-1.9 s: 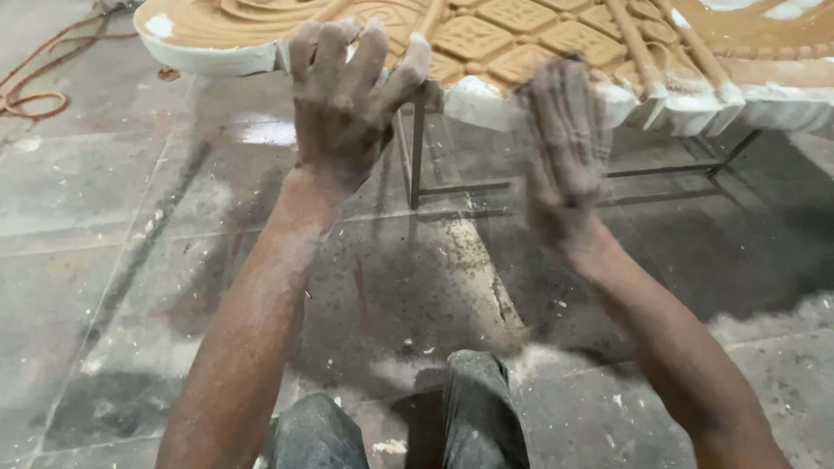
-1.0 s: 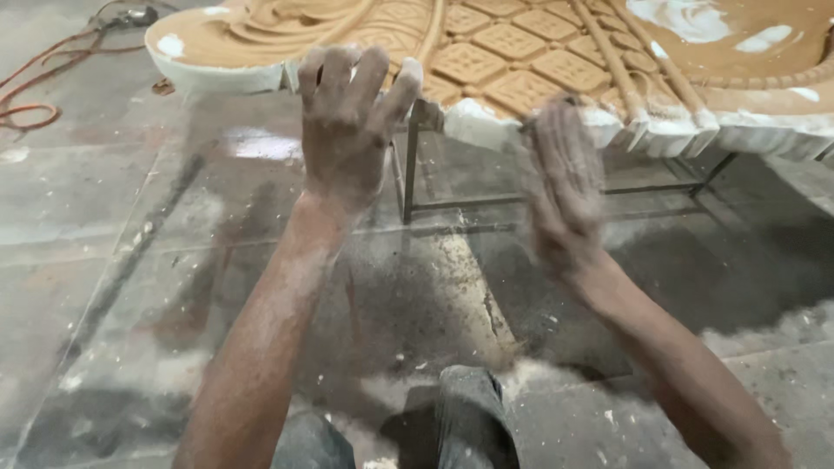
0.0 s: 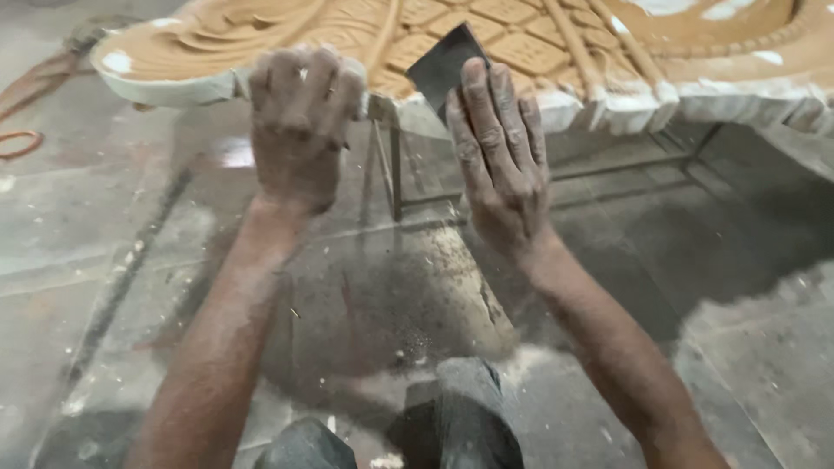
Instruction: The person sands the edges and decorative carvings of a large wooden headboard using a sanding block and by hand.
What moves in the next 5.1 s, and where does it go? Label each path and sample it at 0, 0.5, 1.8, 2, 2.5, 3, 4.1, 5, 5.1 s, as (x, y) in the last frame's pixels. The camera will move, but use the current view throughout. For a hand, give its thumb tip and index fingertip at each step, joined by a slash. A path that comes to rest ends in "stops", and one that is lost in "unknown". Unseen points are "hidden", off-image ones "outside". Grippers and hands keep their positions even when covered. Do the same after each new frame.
dark folded sandpaper pad: (452, 73) (435, 97) (391, 79) (389, 121) (404, 72) (378, 96) (485, 162) (402, 86) (415, 89)
left hand: (338, 87)/(348, 88) (343, 87)/(340, 79) (404, 158)/(412, 113) (400, 156)/(417, 118) (387, 139)/(410, 80) (384, 164)/(392, 127) (483, 185)/(498, 144) (431, 152)/(451, 93) (445, 160)/(450, 104)
right hand: (516, 146)/(474, 103) (485, 139)/(446, 111) (512, 58)/(494, 18) (503, 48)/(497, 14) (505, 46)/(503, 11) (506, 44)/(502, 18) (507, 42)/outside (518, 58)/(515, 14) (519, 57)/(517, 12)

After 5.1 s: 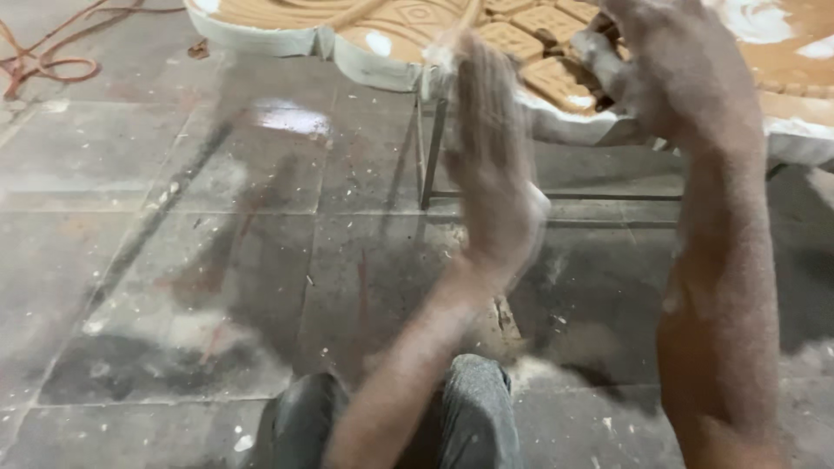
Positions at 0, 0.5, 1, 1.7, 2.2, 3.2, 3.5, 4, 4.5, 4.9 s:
dark folded sandpaper pad: (490, 76) (417, 142) (514, 94) (582, 207) (516, 185) (414, 190) (450, 112) (429, 122) (475, 97) (463, 103)
left hand: (503, 153)/(527, 95) (450, 166)/(476, 144) (535, 142)/(575, 106) (532, 209)/(610, 175) (496, 204)/(549, 179) (360, 167)/(363, 137) (367, 79)/(387, 15) (361, 50)/(378, 20) (355, 61)/(368, 21) (354, 59)/(369, 21)
right hand: (600, 58)/(606, 11) (595, 38)/outside (596, 34)/outside (589, 39)/outside (597, 42)/outside (417, 221)/(434, 158) (430, 136)/(463, 100) (422, 132)/(467, 95) (448, 139)/(481, 98) (440, 153)/(473, 116)

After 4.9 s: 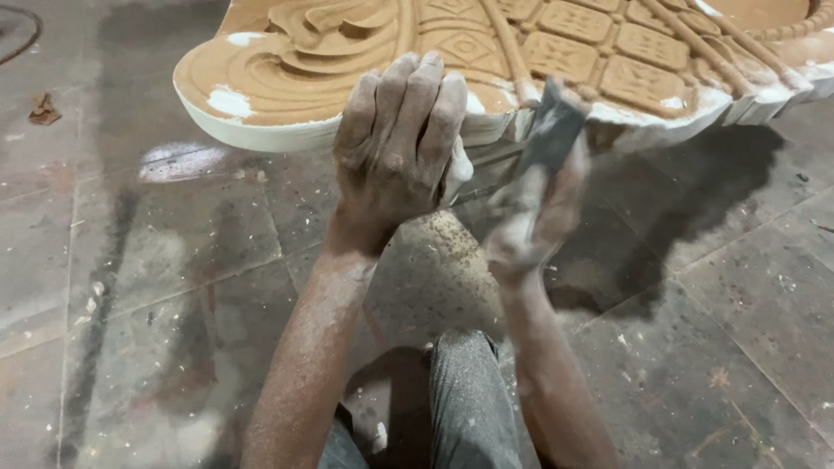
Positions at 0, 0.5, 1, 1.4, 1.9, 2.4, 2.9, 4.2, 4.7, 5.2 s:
dark folded sandpaper pad: (553, 130) (524, 137) (541, 202) (557, 159) (525, 214) (509, 167) (511, 150) (401, 147) (405, 120) (382, 147)
left hand: (441, 119)/(454, 73) (443, 115)/(453, 65) (430, 122)/(447, 79) (435, 124)/(451, 83) (427, 120)/(450, 78) (429, 130)/(448, 77) (435, 128)/(452, 77) (303, 86)/(296, 84) (306, 84)/(292, 78) (310, 101)/(299, 96)
right hand: (538, 188)/(568, 141) (500, 161)/(508, 125) (510, 186)/(528, 153) (514, 172)/(525, 133) (497, 226)/(543, 201) (505, 169)/(522, 145) (495, 186)/(523, 135) (403, 170)/(409, 143) (403, 158)/(410, 127) (375, 187)/(392, 146)

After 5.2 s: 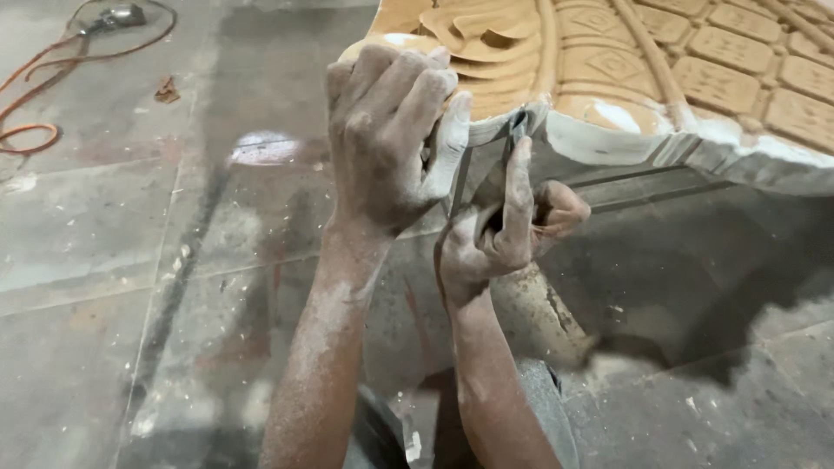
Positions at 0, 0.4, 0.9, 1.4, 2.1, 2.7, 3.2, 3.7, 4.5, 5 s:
dark folded sandpaper pad: (512, 154) (509, 164) (510, 203) (523, 147) (528, 152) (531, 126) (534, 149) (519, 185) (673, 211) (663, 140)
left hand: (463, 99)/(452, 94) (461, 94)/(451, 89) (465, 88)/(452, 85) (465, 95)/(451, 88) (463, 91)/(455, 84) (457, 90)/(453, 82) (463, 90)/(454, 90) (460, 78)/(451, 89) (455, 85)/(450, 96) (524, 102)/(512, 89)
right hand: (495, 192)/(524, 154) (504, 166)/(540, 132) (496, 202)/(529, 171) (518, 154)/(553, 129) (513, 160)/(553, 145) (506, 167)/(543, 131) (512, 156)/(539, 123) (497, 205)/(519, 164) (625, 257)/(725, 210) (623, 216)/(670, 133)

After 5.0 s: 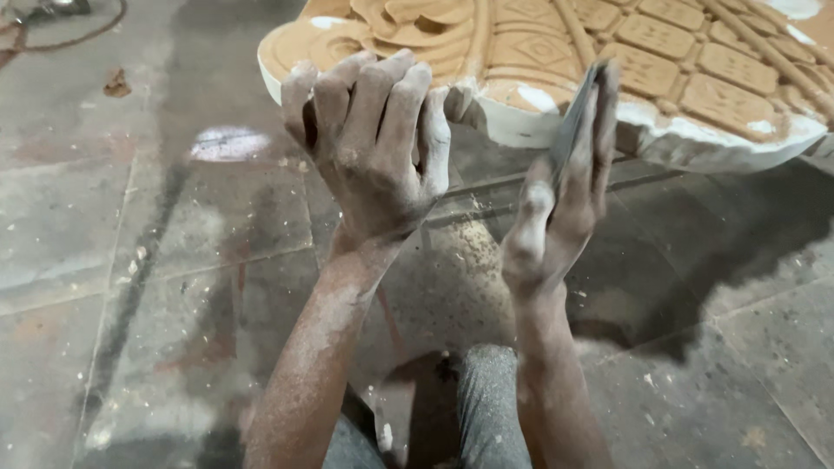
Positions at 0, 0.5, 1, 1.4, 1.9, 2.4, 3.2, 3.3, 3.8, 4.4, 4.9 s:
dark folded sandpaper pad: (575, 124) (564, 165) (568, 227) (551, 148) (543, 136) (495, 65) (608, 171) (567, 64) (535, 114) (425, 166) (465, 107)
left hand: (442, 88)/(430, 75) (438, 96)/(435, 80) (434, 97)/(430, 84) (427, 100)/(423, 84) (427, 89)/(419, 72) (413, 89)/(413, 83) (420, 89)/(413, 86) (421, 91)/(417, 86) (424, 96)/(422, 82) (467, 222)/(491, 217) (480, 144)/(515, 107)
right hand: (543, 200)/(580, 117) (534, 178)/(579, 128) (533, 229)/(572, 183) (543, 186)/(540, 136) (534, 153)/(507, 116) (505, 137)/(471, 88) (565, 209)/(557, 170) (553, 157)/(541, 103) (538, 193)/(511, 129) (534, 180)/(514, 152) (549, 48)/(532, 20)

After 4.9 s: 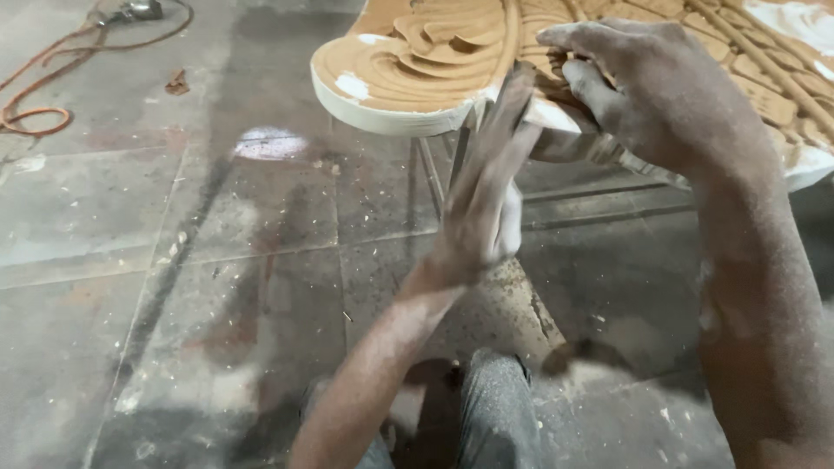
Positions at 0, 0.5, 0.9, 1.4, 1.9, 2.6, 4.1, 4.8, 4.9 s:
dark folded sandpaper pad: (489, 120) (532, 38) (529, 47) (539, 52) (524, 88) (459, 266) (428, 152) (427, 168) (430, 192)
left hand: (501, 154)/(533, 122) (561, 137)/(554, 68) (578, 153)/(568, 83) (534, 152)/(568, 122) (529, 165)/(558, 130) (458, 287)/(499, 268) (306, 51)/(354, 54) stops
right hand: (571, 71)/(557, 45) (567, 91)/(561, 52) (576, 85)/(572, 57) (564, 96)/(559, 47) (570, 88)/(557, 42) (564, 125)/(541, 90) (420, 155)/(445, 102) (410, 212)/(420, 166) (411, 212)/(420, 167)

